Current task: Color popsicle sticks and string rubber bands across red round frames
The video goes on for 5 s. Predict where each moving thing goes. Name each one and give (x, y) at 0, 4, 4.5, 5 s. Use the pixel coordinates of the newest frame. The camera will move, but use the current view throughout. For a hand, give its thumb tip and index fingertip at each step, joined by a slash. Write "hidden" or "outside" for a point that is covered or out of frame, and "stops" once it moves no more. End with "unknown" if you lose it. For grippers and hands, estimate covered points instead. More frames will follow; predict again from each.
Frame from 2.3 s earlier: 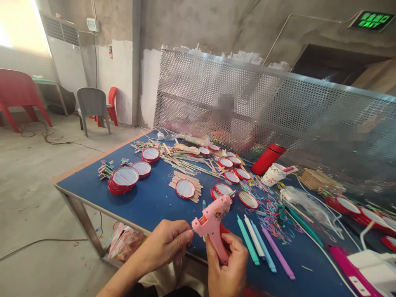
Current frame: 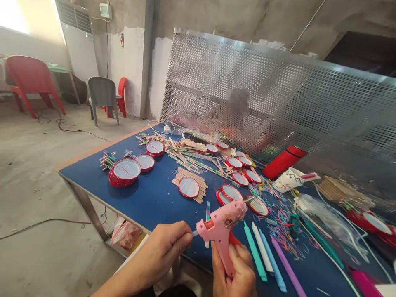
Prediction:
pink hot glue gun: (220, 224) hidden hidden (244, 271)
left hand: (192, 231)/(183, 249) (202, 271)/(205, 257) (202, 270)/(205, 258) (201, 268)/(204, 259)

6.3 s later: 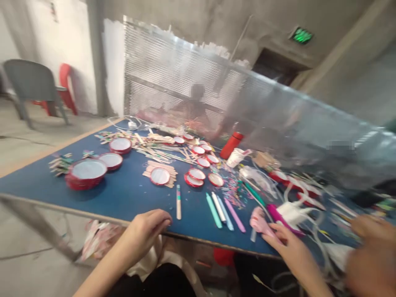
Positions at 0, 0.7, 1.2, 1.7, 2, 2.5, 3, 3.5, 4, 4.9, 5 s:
pink hot glue gun: (260, 224) (254, 217) stops
left hand: (166, 220)/(169, 229) (166, 228)/(165, 239) (165, 219)/(165, 233) (165, 214)/(160, 227) (165, 214)/(156, 229) (166, 214)/(156, 230) (165, 215)/(155, 231) stops
right hand: (264, 232)/(267, 228) (209, 213)/(207, 220) (197, 212)/(196, 221) (179, 212)/(182, 221) (183, 209)/(184, 221) (187, 210)/(186, 223) (197, 209)/(195, 214) (191, 197)/(177, 193) (187, 202)/(180, 198) (195, 212)/(191, 213) (194, 211)/(192, 210)

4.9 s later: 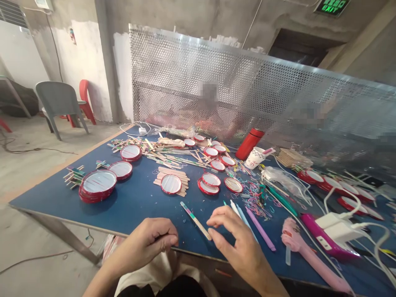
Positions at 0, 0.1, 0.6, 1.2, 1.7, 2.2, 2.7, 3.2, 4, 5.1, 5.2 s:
popsicle stick with colored stripes: (196, 220) (195, 222) (194, 221) (203, 220) (205, 222) (205, 222) (204, 222) (203, 219) stops
red round frame with rubber bands: (211, 179) (211, 179) (211, 179) (211, 179) (211, 179) (211, 179) (211, 179) (211, 179) (212, 178) (244, 189) (229, 211)
left hand: (179, 235)/(172, 250) (179, 235)/(172, 250) (179, 236)/(173, 252) (180, 237)/(174, 253) (178, 236)/(173, 251) (178, 236)/(174, 250) (179, 237)/(174, 252) (178, 238)/(174, 254) (187, 251)/(182, 254) (186, 228)/(186, 234) (186, 230)/(186, 229)
right hand: (213, 227)/(208, 229) (212, 226)/(209, 224) (212, 229)/(203, 214) (217, 231)/(215, 214) (236, 244)/(224, 230) (259, 279)/(256, 283) (223, 253)/(218, 231) (227, 247)/(220, 232) (218, 184)/(218, 187) (261, 207)/(261, 215) (249, 228)/(242, 234)

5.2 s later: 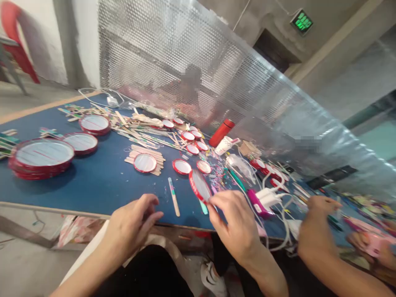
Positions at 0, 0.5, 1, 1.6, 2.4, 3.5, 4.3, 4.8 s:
red round frame with rubber bands: (200, 186) (180, 213) (180, 211) (179, 203) (173, 213) (170, 218) (149, 227) (152, 223)
left hand: (157, 206)/(157, 205) (164, 224)/(170, 210) (166, 217)/(172, 217) (167, 213)/(168, 212) (161, 209)/(158, 209) (164, 213)/(155, 214) (161, 237)/(152, 230) (163, 230)/(161, 219)
right hand: (214, 199)/(209, 204) (200, 228)/(187, 226) (198, 223)/(186, 224) (193, 219)/(187, 215) (185, 204)/(178, 197) (182, 209)/(180, 206) (165, 232)/(159, 230) (170, 227)/(165, 224)

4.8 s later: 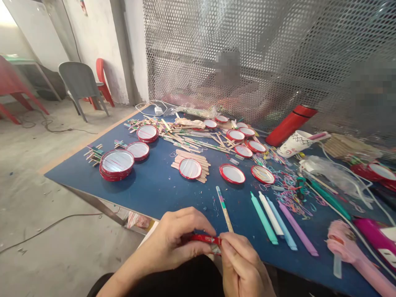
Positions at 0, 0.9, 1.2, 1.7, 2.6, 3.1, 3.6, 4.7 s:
red round frame with rubber bands: (204, 241) (218, 253) (215, 246) (229, 244) (233, 225) stops
left hand: (219, 254)/(214, 237) (208, 234)/(214, 234) (206, 224)/(209, 226) (209, 224)/(215, 218) (222, 224)/(223, 231) (219, 221)/(221, 231) (221, 220)/(218, 231) (202, 220)/(211, 216)
right hand: (224, 246)/(218, 243) (230, 240)/(223, 237) (230, 266)/(229, 255) (247, 261)/(234, 254) (252, 242)/(238, 233) unknown

